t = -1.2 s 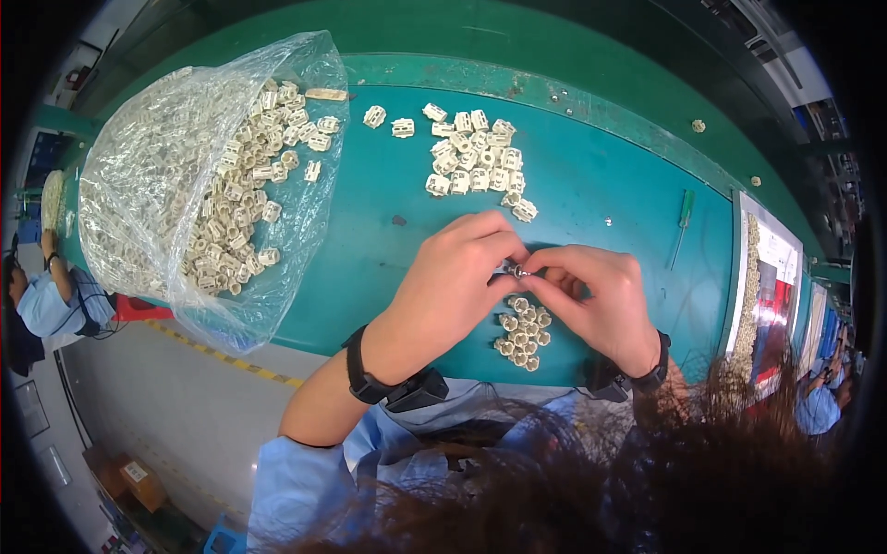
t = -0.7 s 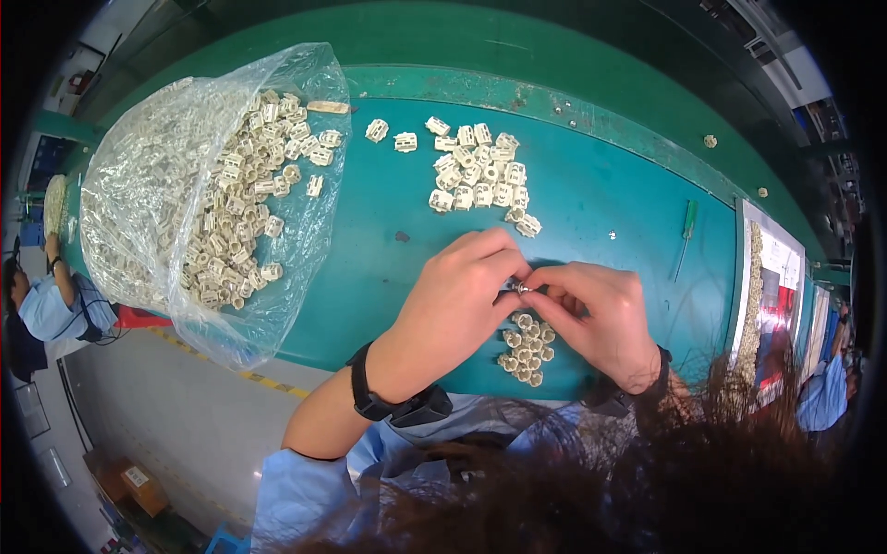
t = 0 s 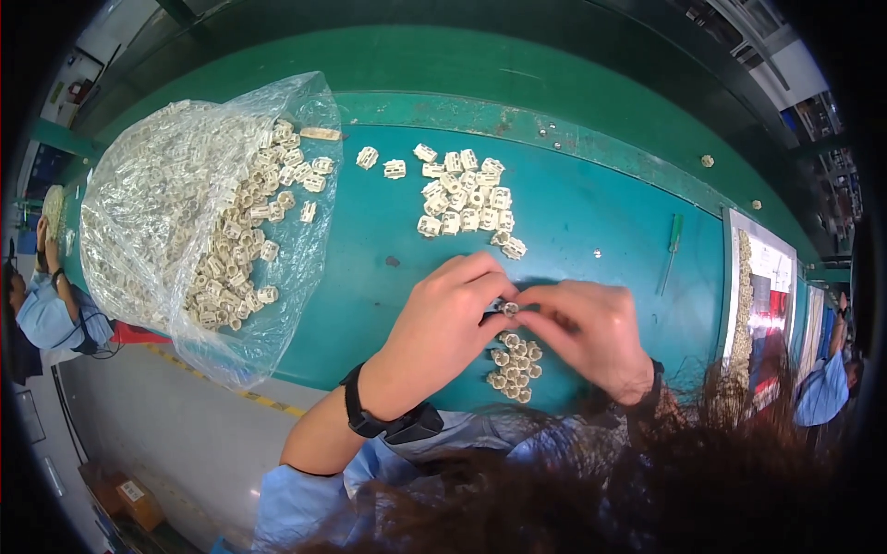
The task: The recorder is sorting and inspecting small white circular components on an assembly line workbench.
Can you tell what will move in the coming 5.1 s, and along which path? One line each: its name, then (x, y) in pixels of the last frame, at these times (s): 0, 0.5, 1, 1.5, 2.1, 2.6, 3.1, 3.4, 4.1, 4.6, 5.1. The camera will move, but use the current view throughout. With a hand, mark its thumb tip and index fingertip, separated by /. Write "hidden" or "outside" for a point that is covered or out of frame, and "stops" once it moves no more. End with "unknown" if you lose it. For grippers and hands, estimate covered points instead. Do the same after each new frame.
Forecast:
small white circular component: (509, 307) (508, 343) (508, 343) (508, 343) (508, 343) (508, 343) (508, 343) (508, 343) hidden hidden hidden
small white circular component: (500, 238) (500, 238) (500, 238) (506, 249) (519, 307) (520, 312) (518, 312) (520, 311) hidden hidden hidden
bunch of white circular components: (514, 367) (514, 367) (514, 367) (514, 367) (514, 367) (514, 367) (514, 367) (514, 367) (505, 353) (487, 310) (564, 290)
tiny metal clip: (597, 253) hidden hidden hidden (536, 306) (532, 309) hidden hidden hidden hidden hidden
left hand: (501, 320)/(507, 298) (483, 307)/(511, 298) (474, 247)/(489, 230) (494, 251)/(491, 242) (510, 316)/(523, 299) (509, 320)/(514, 301) (511, 319)/(513, 304) (509, 322)/(516, 303) (457, 248)/(485, 241) (454, 230)/(481, 225) (443, 230)/(469, 226)
right hand: (528, 311)/(531, 294) (587, 251)/(598, 238) (594, 236)/(587, 234) (546, 298)/(537, 285) (537, 314)/(538, 296) (536, 315)/(540, 301) (530, 319)/(532, 305) (534, 320)/(536, 302) (464, 388)/(509, 303) (476, 326)/(496, 304) (504, 303)/(525, 284)

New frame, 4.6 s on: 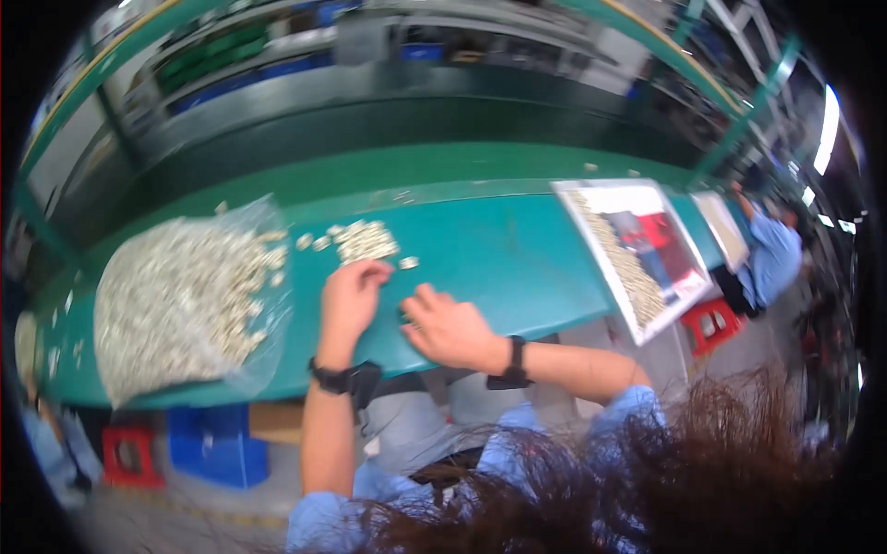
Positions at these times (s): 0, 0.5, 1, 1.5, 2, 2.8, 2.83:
bunch of white circular components: (407, 316) (450, 281) (491, 247) (616, 218) (620, 222) (624, 229) (624, 229)
left hand: (370, 277)/(386, 268) (364, 280)/(379, 273) (362, 284)/(377, 277) (358, 300)/(370, 297) (352, 304)/(362, 306) (358, 301)/(371, 299) (358, 301)/(371, 299)
right hand: (406, 331)/(412, 311) (419, 312)/(426, 293) (488, 257)/(498, 239) (613, 213)/(620, 207) (612, 226)/(617, 218) (627, 256)/(627, 223) (626, 255)/(625, 220)

